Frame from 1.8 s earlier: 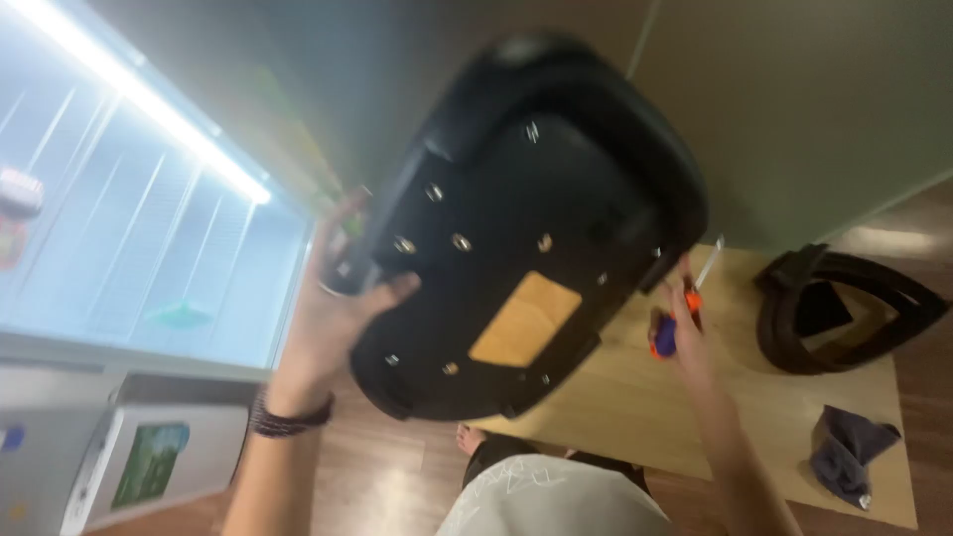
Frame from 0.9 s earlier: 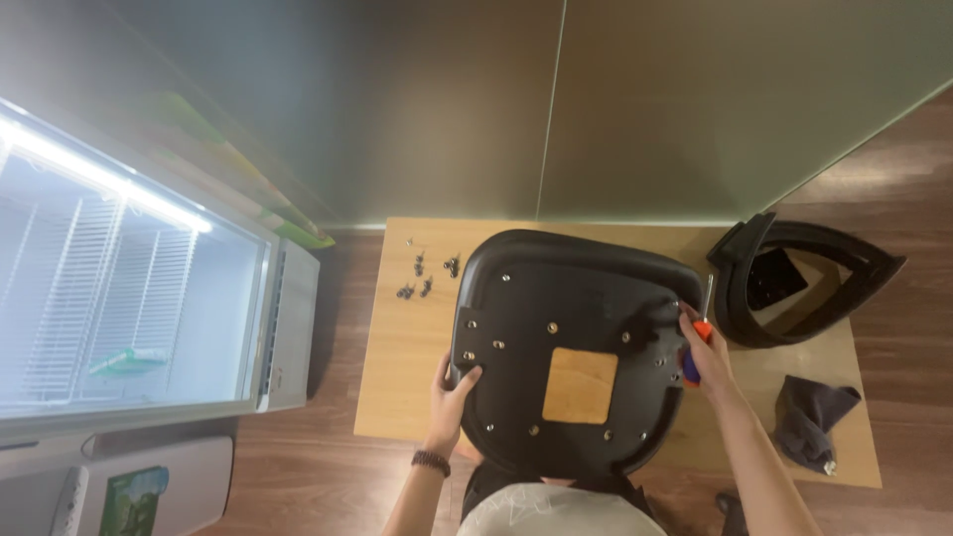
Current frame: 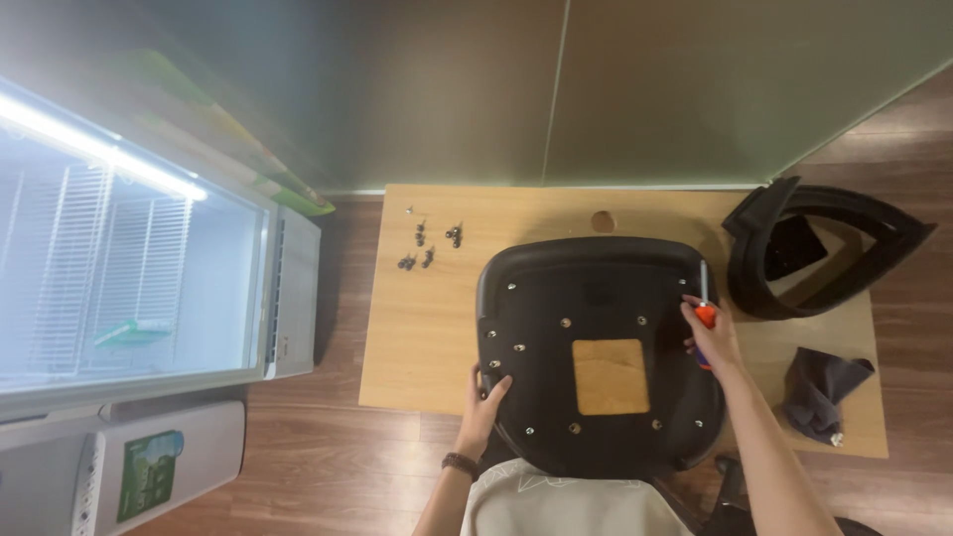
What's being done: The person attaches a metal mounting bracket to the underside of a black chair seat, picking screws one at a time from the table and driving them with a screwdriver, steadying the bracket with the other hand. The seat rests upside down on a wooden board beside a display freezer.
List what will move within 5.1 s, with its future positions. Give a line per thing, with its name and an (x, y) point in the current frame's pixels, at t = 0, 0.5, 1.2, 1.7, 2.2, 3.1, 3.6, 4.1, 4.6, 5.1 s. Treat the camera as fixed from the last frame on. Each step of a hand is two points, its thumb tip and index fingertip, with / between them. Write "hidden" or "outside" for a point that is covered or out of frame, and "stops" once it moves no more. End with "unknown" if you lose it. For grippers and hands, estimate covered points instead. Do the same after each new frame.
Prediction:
black chair seat: (600, 354) (607, 346) (552, 327) (538, 319) (587, 312) (649, 293) stops
orange and blue screwdriver: (704, 314) (706, 311) (663, 315) (631, 313) (601, 323) (642, 338) (573, 333) (612, 327) (604, 333) (595, 332)
black metal mounting bracket: (795, 246) (795, 246) (795, 246) (795, 246) (795, 246) (795, 246) (795, 246) (795, 246) (949, 193) (946, 196)
left hand: (506, 380)/(489, 361) (549, 389)/(501, 328) (451, 324)/(443, 312) (447, 346)/(419, 324) (487, 357)/(462, 333) (629, 340)/(636, 354) (575, 336)/(584, 343) (616, 332)/(624, 339) (607, 338)/(613, 348) (598, 338)/(604, 346)
right hand: (684, 306)/(684, 298) (684, 305)/(688, 293) (640, 311)/(645, 294) (610, 313)/(621, 298) (585, 324)/(590, 294) (658, 339)/(650, 327) (773, 266)/(778, 248) (744, 268)/(739, 256) (749, 268)/(741, 228) (755, 273)/(742, 236)

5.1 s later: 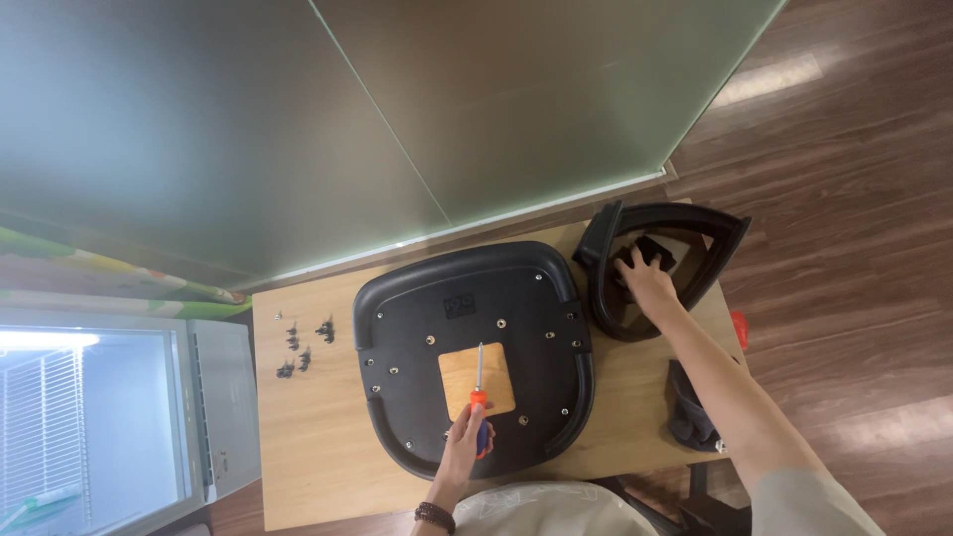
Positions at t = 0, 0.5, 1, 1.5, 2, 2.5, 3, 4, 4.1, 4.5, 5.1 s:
orange and blue screwdriver: (478, 398) (473, 399) (439, 401) (381, 419) (393, 434) (432, 368) (455, 416) (458, 378) (457, 374) (449, 371) (460, 392)
black metal mounting bracket: (651, 255) (660, 254) (568, 380) (360, 510) outside (315, 512) (290, 497) (362, 415) (363, 410) (364, 405) (368, 402)
left hand: (477, 405)/(493, 407) (472, 406)/(488, 408) (437, 405)/(452, 421) (413, 438)/(401, 436) (420, 460)/(405, 417) (385, 433)/(388, 413) (388, 409)/(385, 386) (420, 372)/(405, 352) stops
right hand: (639, 288)/(617, 255) (648, 275)/(642, 249) (638, 326)/(647, 289) (433, 427)/(425, 422) (384, 429)/(391, 426) (430, 340)/(420, 350) (428, 423)/(440, 410) (435, 382)/(451, 372) (436, 379)/(452, 366) (439, 373)/(448, 346) (451, 399)/(443, 366)

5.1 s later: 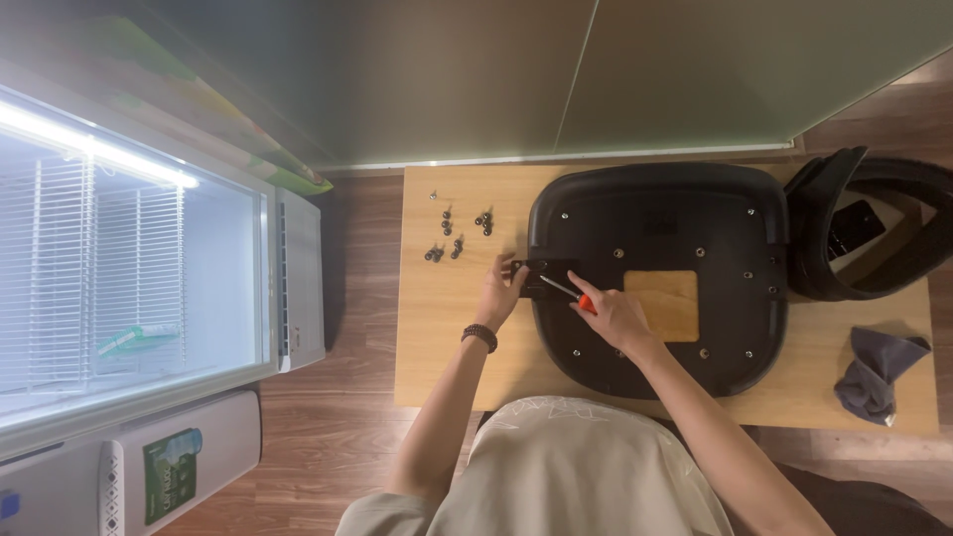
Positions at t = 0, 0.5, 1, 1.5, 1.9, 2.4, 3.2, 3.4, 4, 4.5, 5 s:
orange and blue screwdriver: (585, 302) (588, 301) (586, 299) (589, 298) (589, 299) (588, 301) (588, 300) (585, 301) (578, 301) (584, 297) (600, 284)
small dark screw: hidden (456, 226) (456, 226) (456, 226) (456, 226) (456, 226) (445, 232) (473, 259) (568, 311) (580, 326) (603, 322)
left hand: (525, 272)/(512, 252) (478, 228)/(479, 206) (403, 225)/(398, 208) (445, 257)/(444, 243) (430, 248)/(426, 239) (431, 225)/(439, 220) (456, 249)/(449, 242) (496, 263)/(490, 255) (562, 278)/(553, 277) (562, 280)/(562, 285) (552, 278)/(532, 276)
right hand: (573, 307)/(570, 272) (574, 305)/(569, 274) (574, 300)/(571, 273) (575, 299)/(572, 272) (576, 299)/(574, 273) (575, 300)/(573, 274) (575, 300)/(573, 274) (574, 301)/(572, 273) (556, 301)/(562, 284) (569, 295)/(575, 287) (579, 281)/(586, 272)

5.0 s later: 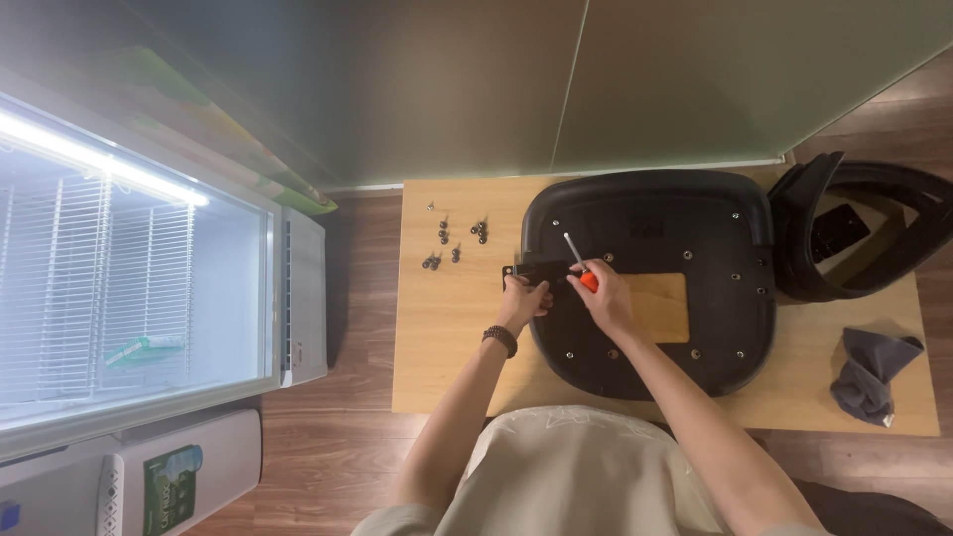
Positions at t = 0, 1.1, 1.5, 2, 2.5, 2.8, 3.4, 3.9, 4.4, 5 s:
orange and blue screwdriver: (588, 280) (576, 282) (568, 284) (569, 284) (568, 283) (572, 291) (568, 288) (570, 281) (570, 285) (606, 281)
right hand: (568, 277)/(575, 269) (563, 282)/(566, 275) (565, 289)/(563, 278) (563, 290)/(566, 279) (553, 291)/(571, 281) (562, 297)/(559, 280) (559, 291)/(566, 285) (552, 285)/(571, 279) (557, 288)/(566, 281) (608, 292)/(594, 257)

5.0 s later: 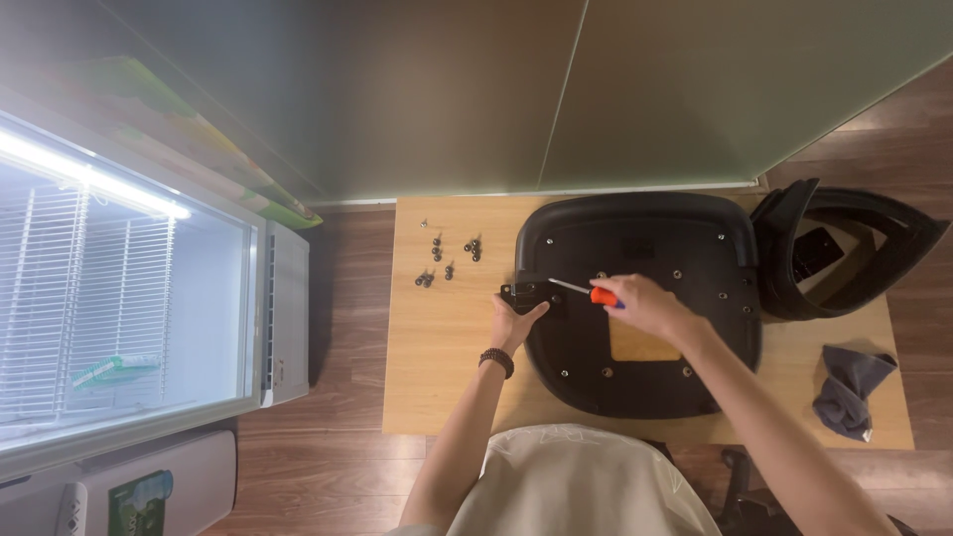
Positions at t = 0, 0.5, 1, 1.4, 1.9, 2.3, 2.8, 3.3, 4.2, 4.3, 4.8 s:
orange and blue screwdriver: (602, 296) (581, 277) (577, 283) (572, 287) (573, 280) (561, 293) stops
right hand: (603, 306)/(590, 272) (589, 297)/(587, 270) (573, 287)/(579, 262) (565, 294)/(572, 274) (555, 289)/(576, 262) (558, 287)/(541, 268) (561, 300)/(548, 268) (565, 292)/(556, 270) (566, 293)/(552, 264) (572, 295)/(556, 266) (574, 297)/(557, 262)

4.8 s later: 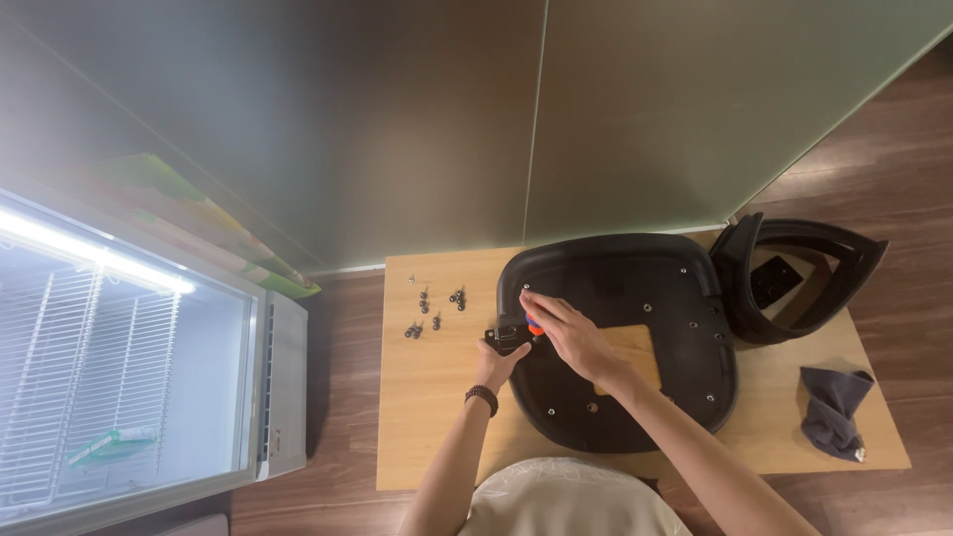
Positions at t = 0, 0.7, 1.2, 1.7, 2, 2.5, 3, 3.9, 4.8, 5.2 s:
left hand: (529, 346)/(493, 339) (529, 348)/(494, 340) (529, 347)/(475, 326) stops
right hand: (543, 327)/(523, 296) (536, 328)/(518, 304) (533, 325)/(523, 304) (531, 335)/(523, 303) (529, 338)/(520, 316) (530, 335)/(523, 311) (524, 326)/(519, 306) (521, 335)/(507, 305) (531, 340)/(519, 303) (526, 336)/(517, 303)

